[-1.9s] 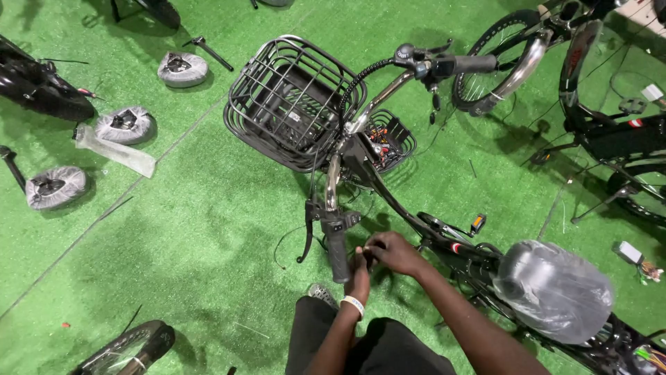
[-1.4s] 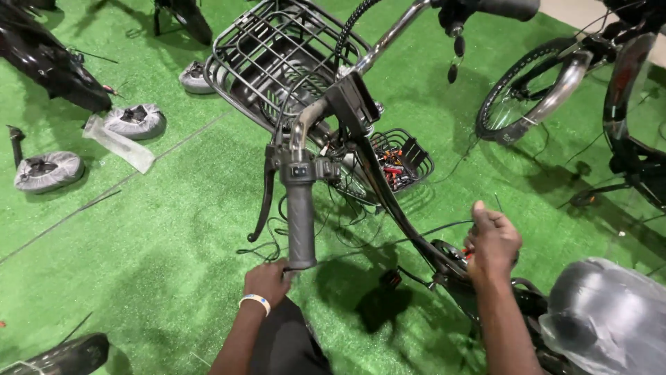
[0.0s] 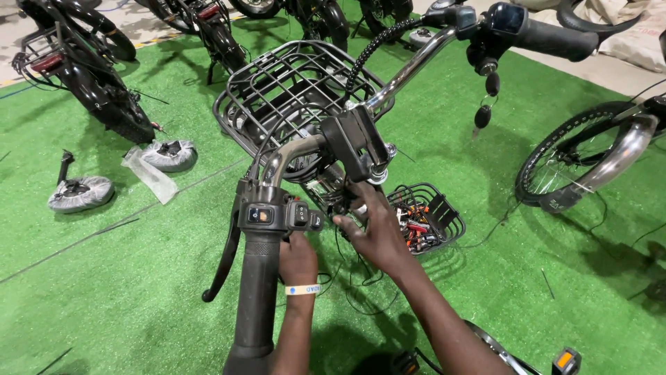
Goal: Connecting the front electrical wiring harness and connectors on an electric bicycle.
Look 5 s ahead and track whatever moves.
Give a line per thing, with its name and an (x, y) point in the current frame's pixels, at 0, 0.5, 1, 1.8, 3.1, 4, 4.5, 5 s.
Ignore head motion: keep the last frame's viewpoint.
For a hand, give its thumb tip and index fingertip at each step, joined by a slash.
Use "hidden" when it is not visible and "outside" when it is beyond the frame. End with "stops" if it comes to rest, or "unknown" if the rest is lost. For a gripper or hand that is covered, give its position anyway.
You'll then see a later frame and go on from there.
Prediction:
black wiring harness cables: (335, 250) (352, 199) (351, 193) (353, 189) (349, 184) (347, 188) (351, 188) (352, 189)
left hand: (300, 239)/(307, 240) (338, 177)/(343, 169) (339, 183)/(340, 171) (361, 159)/(358, 163) (337, 167)/(340, 174) (353, 186)/(347, 178) (354, 185)/(350, 173) (356, 175)/(350, 165)
right hand: (338, 220)/(352, 183) (372, 188)/(372, 184) (384, 160)/(380, 146) (362, 160)/(360, 149) (363, 155)/(366, 149) (365, 164)/(371, 159) (362, 165)/(360, 154) (373, 157)/(371, 156)

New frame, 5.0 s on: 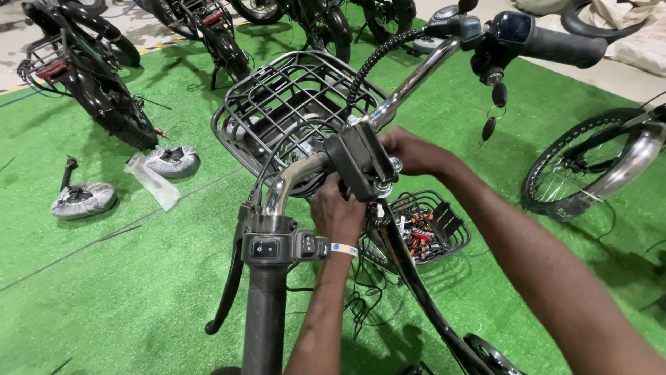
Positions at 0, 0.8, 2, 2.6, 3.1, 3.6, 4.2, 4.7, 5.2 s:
black wiring harness cables: (352, 203) (352, 215) (351, 238) (359, 261) (351, 271) (343, 269) (345, 243) (344, 238) (341, 229)
left hand: (355, 189)/(349, 179) (349, 194)/(342, 198) (339, 240)/(342, 238) (317, 213)/(299, 196) (359, 293)/(350, 283) (335, 323)/(339, 314) (329, 251)/(328, 248) (335, 243)/(341, 237) (339, 245)/(341, 233)
right hand: (373, 170)/(371, 170) (363, 209)/(362, 206) (365, 235)/(356, 246) (365, 324)/(367, 334) (378, 331)/(371, 316) (356, 258)/(346, 254) (357, 349)/(361, 355) (357, 286)/(357, 275) (343, 227)/(364, 212)

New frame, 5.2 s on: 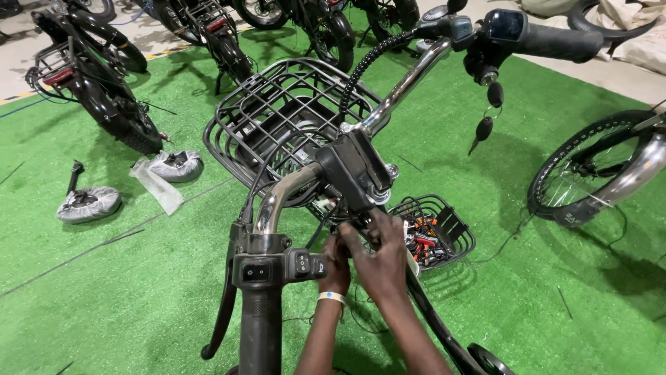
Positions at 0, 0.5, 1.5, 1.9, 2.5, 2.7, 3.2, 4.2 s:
black wiring harness cables: (346, 233) (349, 237) (357, 249) (359, 257) (363, 248) (359, 254) (355, 258) (354, 275)
left hand: (344, 250)/(346, 237) (344, 219)/(344, 213) (352, 248)/(356, 241) (339, 252)/(345, 238) (362, 263)/(357, 259) (356, 262)/(356, 253) (345, 264)/(344, 258) (342, 284)/(348, 281)
right hand: (347, 232)/(368, 216) (345, 247)/(351, 237) (355, 269)/(353, 273) (369, 269)/(367, 290) (370, 265)/(368, 262) (365, 277)/(368, 273) (356, 282)/(357, 273) (359, 283)/(367, 262)

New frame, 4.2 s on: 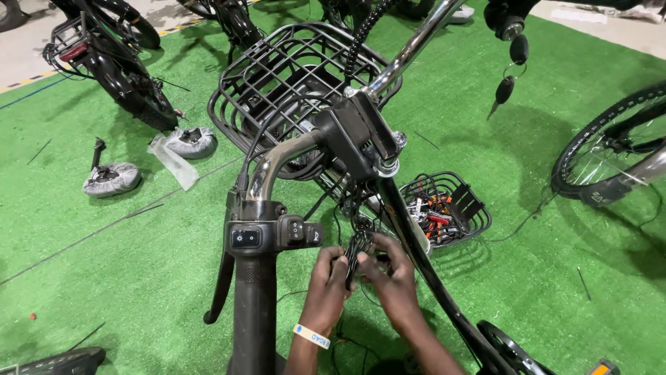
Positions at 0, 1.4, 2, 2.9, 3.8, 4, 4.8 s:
black wiring harness cables: (357, 250) (365, 234) (350, 187) (295, 163) (314, 160) (317, 171) (331, 196)
chrome bicycle handlebar: (349, 125) (349, 125) (349, 125) (348, 97) (347, 58) (360, 66) (385, 107)
left hand: (345, 259)/(351, 256) (361, 239)/(356, 228) (361, 182)/(339, 174) (294, 70)/(316, 112) (323, 68)/(324, 96) (316, 90)/(316, 95) (224, 30)/(284, 11)
right hand: (361, 258)/(371, 238) (413, 318)/(423, 316) (336, 208)/(353, 170) (343, 154)/(337, 170) (179, 30)/(193, 74) (180, 1)/(249, 63) (229, 61)/(239, 73)

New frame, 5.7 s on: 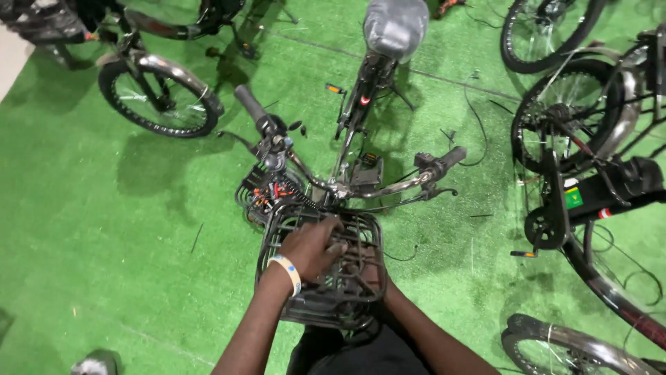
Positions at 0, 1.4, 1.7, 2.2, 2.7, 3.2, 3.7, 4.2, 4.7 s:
black wiring harness cables: (373, 207) (399, 200) (396, 203) (400, 202) (397, 206) (392, 207) (394, 205) stops
black spiral cable wrap: hidden (424, 226) (420, 218) (422, 236) (403, 236) (387, 237) (385, 238) (383, 240) (404, 226)
left hand: (339, 247)/(339, 232) (393, 201)/(403, 193) (400, 206)/(403, 202) (406, 206)/(403, 199) (402, 208)/(408, 204) (397, 214)/(401, 205) (395, 222)/(401, 203) (397, 207)/(400, 203) (400, 207)/(409, 204)
right hand: (368, 250)/(356, 255) (397, 198)/(390, 197) (394, 210)/(389, 209) (430, 230)/(424, 226) (418, 213)/(417, 211) (398, 215)/(395, 214) (368, 218)/(365, 216) (403, 231)/(394, 225) (413, 203)/(414, 201)

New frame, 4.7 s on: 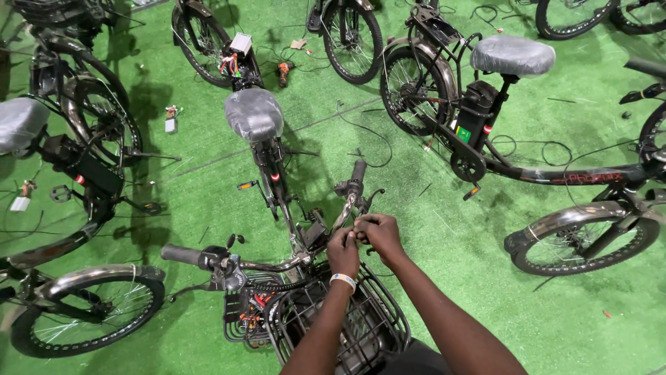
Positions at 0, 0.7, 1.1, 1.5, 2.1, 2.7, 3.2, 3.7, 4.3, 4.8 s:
black wiring harness cables: (354, 231) (344, 242) (344, 252) (350, 237) (356, 224) stops
black spiral cable wrap: (364, 244) (351, 258) (347, 260) (366, 264) (369, 239) (375, 248) (365, 223) (365, 223) (363, 222) (362, 228)
left hand: (351, 233)/(356, 226) (333, 274)/(331, 264) (340, 267)/(338, 266) (349, 238)/(351, 239) (354, 226)/(357, 228) stops
right hand: (355, 223)/(356, 221) (350, 228)/(345, 235) (351, 229)/(347, 235) (357, 232)/(358, 232) (360, 219)/(361, 214) (357, 220)/(360, 216) (361, 224)/(358, 219) (364, 224)/(359, 221) (362, 221)/(358, 218) (359, 221)/(364, 228)

